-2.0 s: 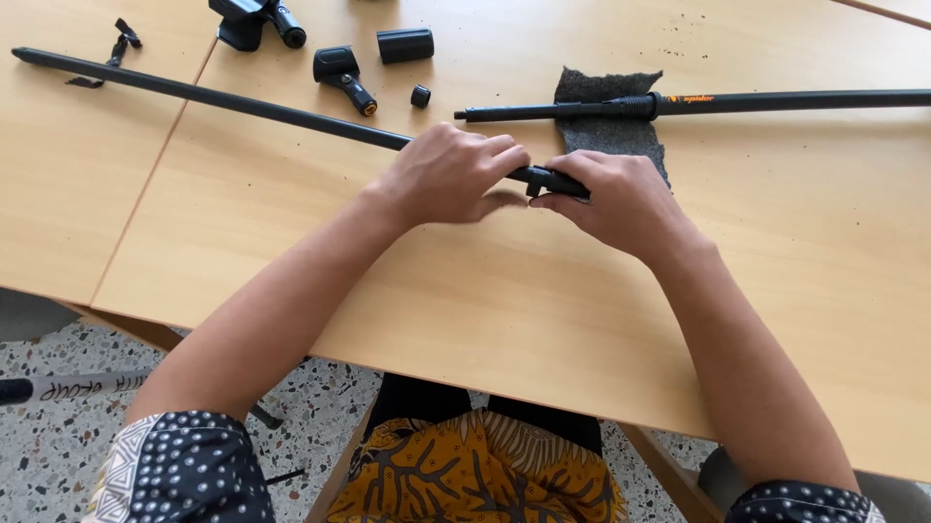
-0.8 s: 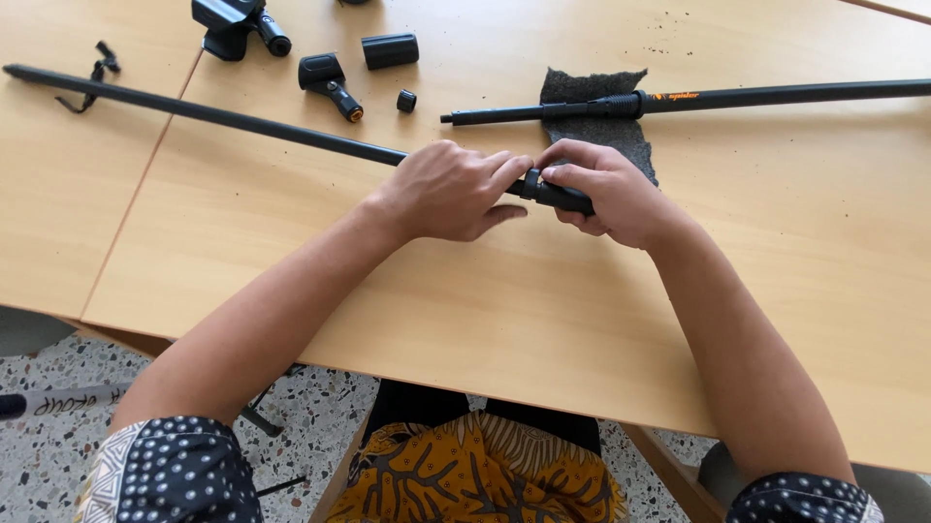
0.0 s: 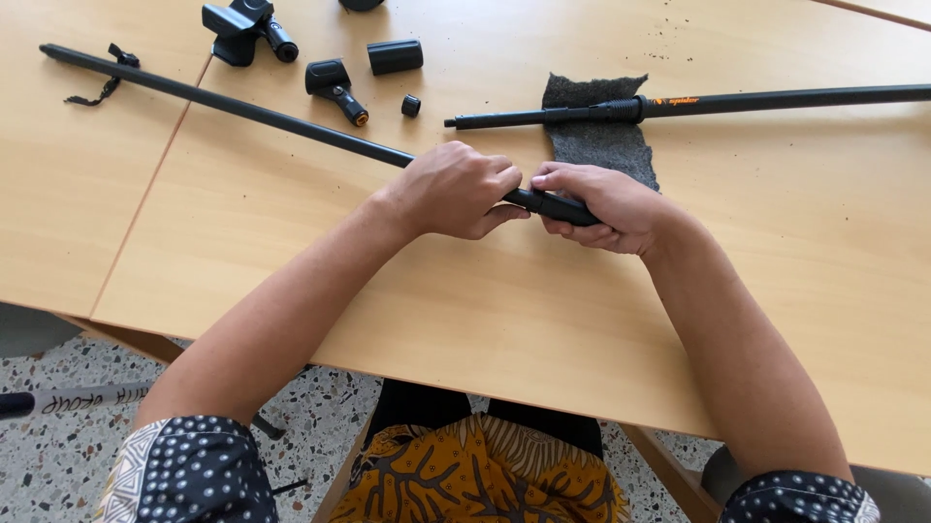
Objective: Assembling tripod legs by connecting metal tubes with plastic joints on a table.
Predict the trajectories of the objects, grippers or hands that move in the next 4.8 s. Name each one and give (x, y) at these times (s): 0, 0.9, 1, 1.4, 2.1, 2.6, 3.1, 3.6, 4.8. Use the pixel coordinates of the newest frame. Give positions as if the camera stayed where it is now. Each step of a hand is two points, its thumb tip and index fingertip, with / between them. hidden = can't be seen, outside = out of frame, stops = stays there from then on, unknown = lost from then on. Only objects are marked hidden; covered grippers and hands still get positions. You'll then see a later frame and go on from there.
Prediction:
long black tube with thick end sleeve: (323, 135) (307, 140) (307, 139) (306, 137) (305, 131) (327, 117) (369, 94) (359, 76) (378, 72)
small black plastic cable clip: (529, 200) (532, 180) (532, 179) (535, 178) (528, 182) (524, 159) (513, 136) (443, 133) (533, 129)
left hand: (520, 214)/(503, 189) (524, 189)/(514, 174) (524, 189)/(515, 173) (524, 185)/(511, 173) (517, 198)/(496, 167) (522, 181)/(483, 147) (494, 145)/(466, 125) (422, 143)/(417, 116) (505, 134)/(501, 106)
right hand: (543, 180)/(529, 189) (533, 199)/(536, 169) (533, 196)/(538, 171) (537, 191)/(542, 172) (532, 194)/(548, 169) (558, 171)/(558, 161) (601, 178)/(563, 166) (524, 220)/(491, 169) (490, 148)/(518, 114)

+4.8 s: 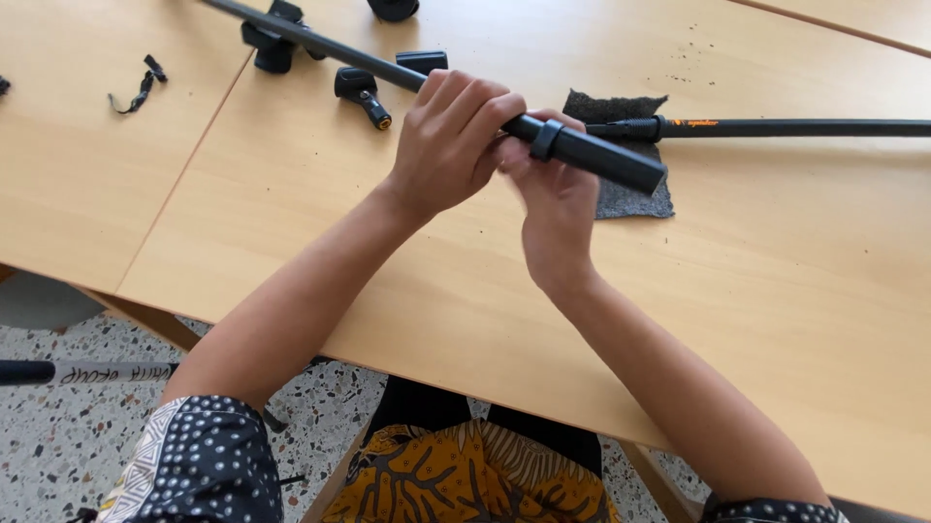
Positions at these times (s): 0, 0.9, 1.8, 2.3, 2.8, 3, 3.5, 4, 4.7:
long black tube with thick end sleeve: (400, 77) (341, 95) (361, 125) (366, 138) (361, 134) (368, 145) (353, 154) stops
small black plastic cable clip: (545, 139) (556, 115) (588, 171) (593, 190) (587, 188) (601, 190) (598, 189) (601, 181) (608, 170)
left hand: (516, 142)/(516, 116) (518, 109)/(514, 96) (546, 163)/(522, 147) (559, 194)/(543, 166) (548, 187)/(533, 163) (559, 195)/(543, 168) (554, 195)/(542, 166) (554, 179)/(532, 158) (557, 174)/(543, 150)
right hand: (503, 155)/(532, 124) (551, 117)/(534, 112) (737, 178)/(662, 177) (720, 191)/(657, 210) (717, 188)/(649, 199) (723, 196)/(657, 207) (724, 194)/(657, 202) (698, 194)/(651, 176) (727, 170)/(655, 148)

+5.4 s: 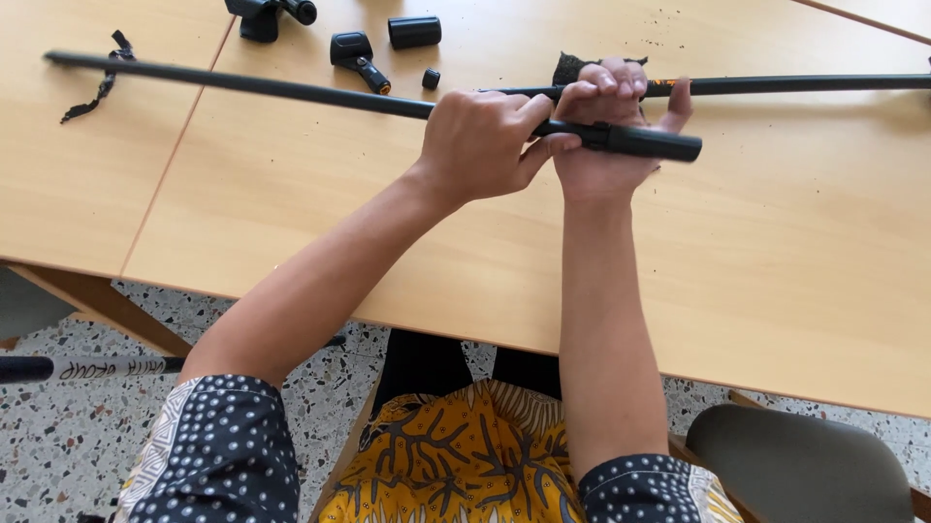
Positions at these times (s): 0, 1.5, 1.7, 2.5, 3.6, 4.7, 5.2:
long black tube with thick end sleeve: (374, 103) (415, 6) outside outside (471, 104) (433, 156) (432, 164)
small black plastic cable clip: (598, 137) (565, 45) (524, 5) (474, 3) (656, 155) (638, 228) (637, 235)
left hand: (571, 136)/(523, 130) (549, 53)/(512, 15) outside/(452, 11) outside (616, 156)/(585, 134) (607, 225)/(576, 207) (605, 227)/(581, 212)
right hand: (682, 83)/(638, 99) (617, 26)/(551, 48) (487, 22)/outside outside (764, 117)/(750, 150) (653, 173)/(657, 178) (655, 177)/(653, 180)

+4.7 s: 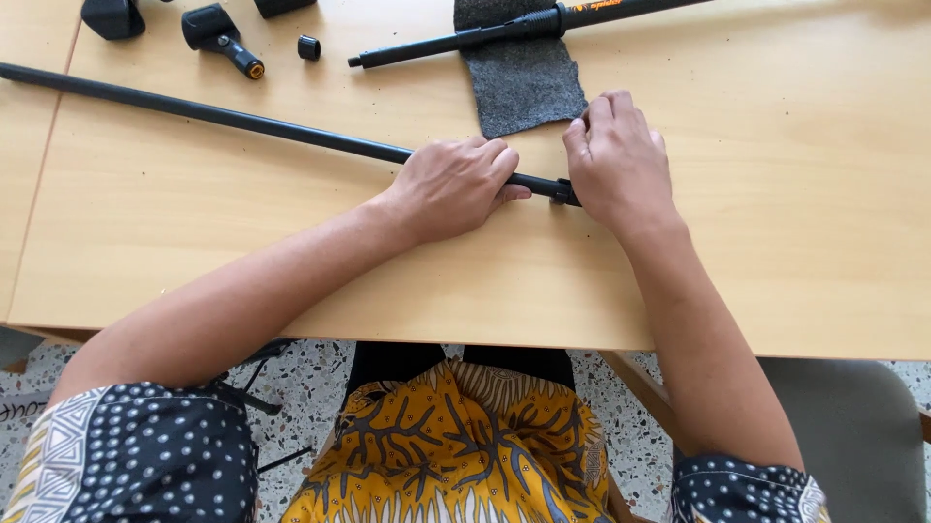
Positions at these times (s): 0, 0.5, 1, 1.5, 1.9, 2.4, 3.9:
long black tube with thick end sleeve: (320, 141) (320, 150) (312, 148) (311, 137) (312, 141) (324, 168) (282, 139)
small black plastic cable clip: (561, 192) (561, 200) (562, 196) (562, 188) (561, 191) (398, 113) (460, 102)
left hand: (529, 192)/(494, 175) (527, 195)/(500, 180) (526, 195)/(501, 181) (521, 194)/(505, 177) (520, 192)/(505, 176) (518, 210)/(498, 194) (502, 170)/(472, 164)
right hand: (578, 123)/(588, 127) (579, 128)/(585, 130) (580, 131)/(585, 142) (581, 132)/(587, 142) (579, 135)/(590, 141) (621, 140)/(605, 146) (464, 105)/(445, 87)

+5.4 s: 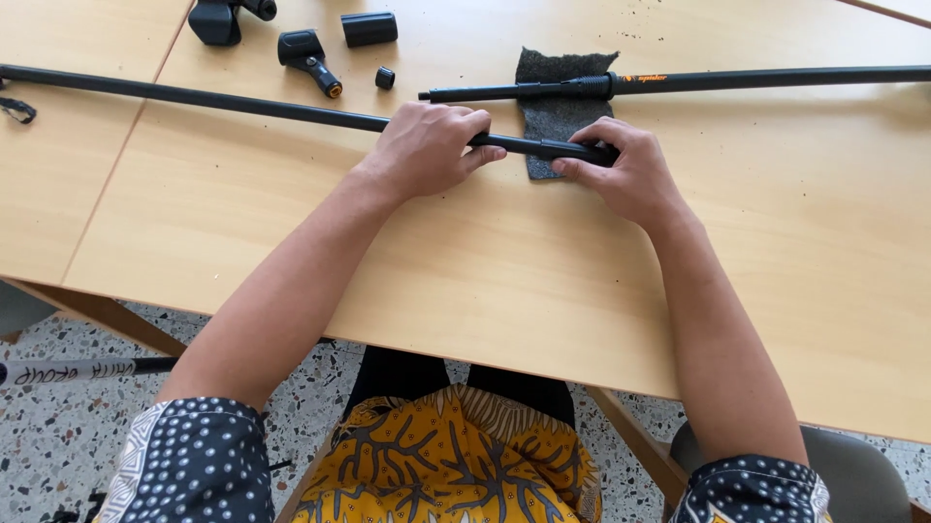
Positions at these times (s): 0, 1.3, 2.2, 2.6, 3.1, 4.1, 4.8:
small black round nut: (384, 78) (384, 69) (492, 106) (515, 138) (452, 92) (427, 89) (421, 106)
left hand: (499, 149)/(477, 140) (387, 78)/(391, 58) (489, 123)/(497, 95) (512, 156)/(523, 122) (452, 100)/(450, 82) (425, 94)/(438, 87) (425, 101)/(425, 96)
right hand: (555, 170)/(567, 150) (561, 164)/(570, 142) (547, 144)/(559, 115) (521, 154)/(528, 132) (548, 143)/(558, 120) (517, 157)/(508, 147) (562, 156)/(560, 128)

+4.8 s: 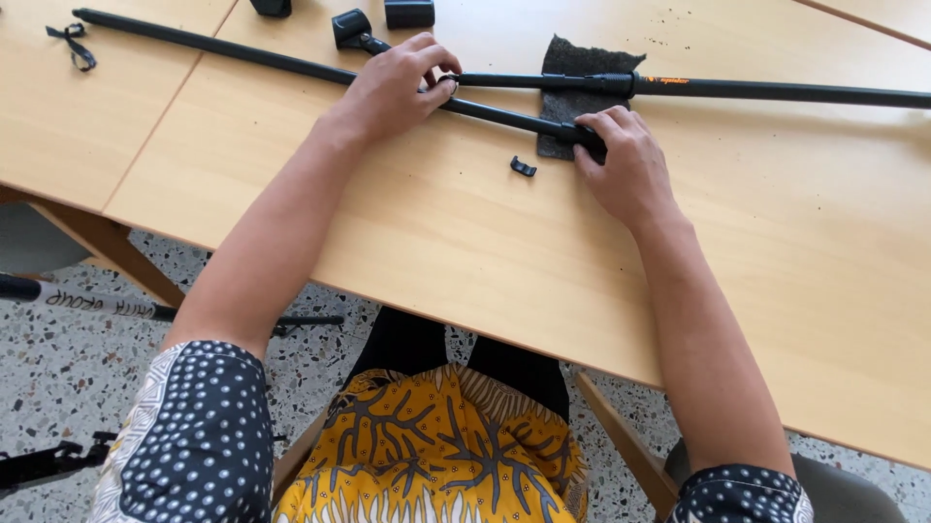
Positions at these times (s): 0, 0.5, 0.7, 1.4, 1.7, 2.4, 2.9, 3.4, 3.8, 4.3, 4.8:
long black tube with thick end sleeve: (349, 78) (345, 78) (345, 78) (345, 78) (345, 78) (351, 83) (372, 73) (352, 54) (334, 47) (337, 37) (343, 55)
small black plastic cable clip: (522, 167) (522, 167) (537, 163) (552, 151) (564, 151) (567, 169) stops
left hand: (453, 82)/(453, 78) (454, 87)/(452, 78) (457, 91)/(455, 80) (458, 107)/(461, 82) (461, 115)/(471, 88) (475, 119)/(480, 107) (490, 108)/(480, 87) (466, 91)/(437, 78) (465, 80)/(433, 72) (451, 72)/(420, 59) (489, 102)/(467, 88)
right hand: (578, 147)/(579, 120) (526, 168)/(529, 142) (531, 164)/(524, 151) (554, 160)/(546, 141) (566, 158)/(547, 139) (594, 139)/(594, 120) (588, 127)/(612, 106) (571, 108)/(601, 91) (665, 88)/(651, 157) (672, 93)/(643, 141) (610, 141)/(625, 137)

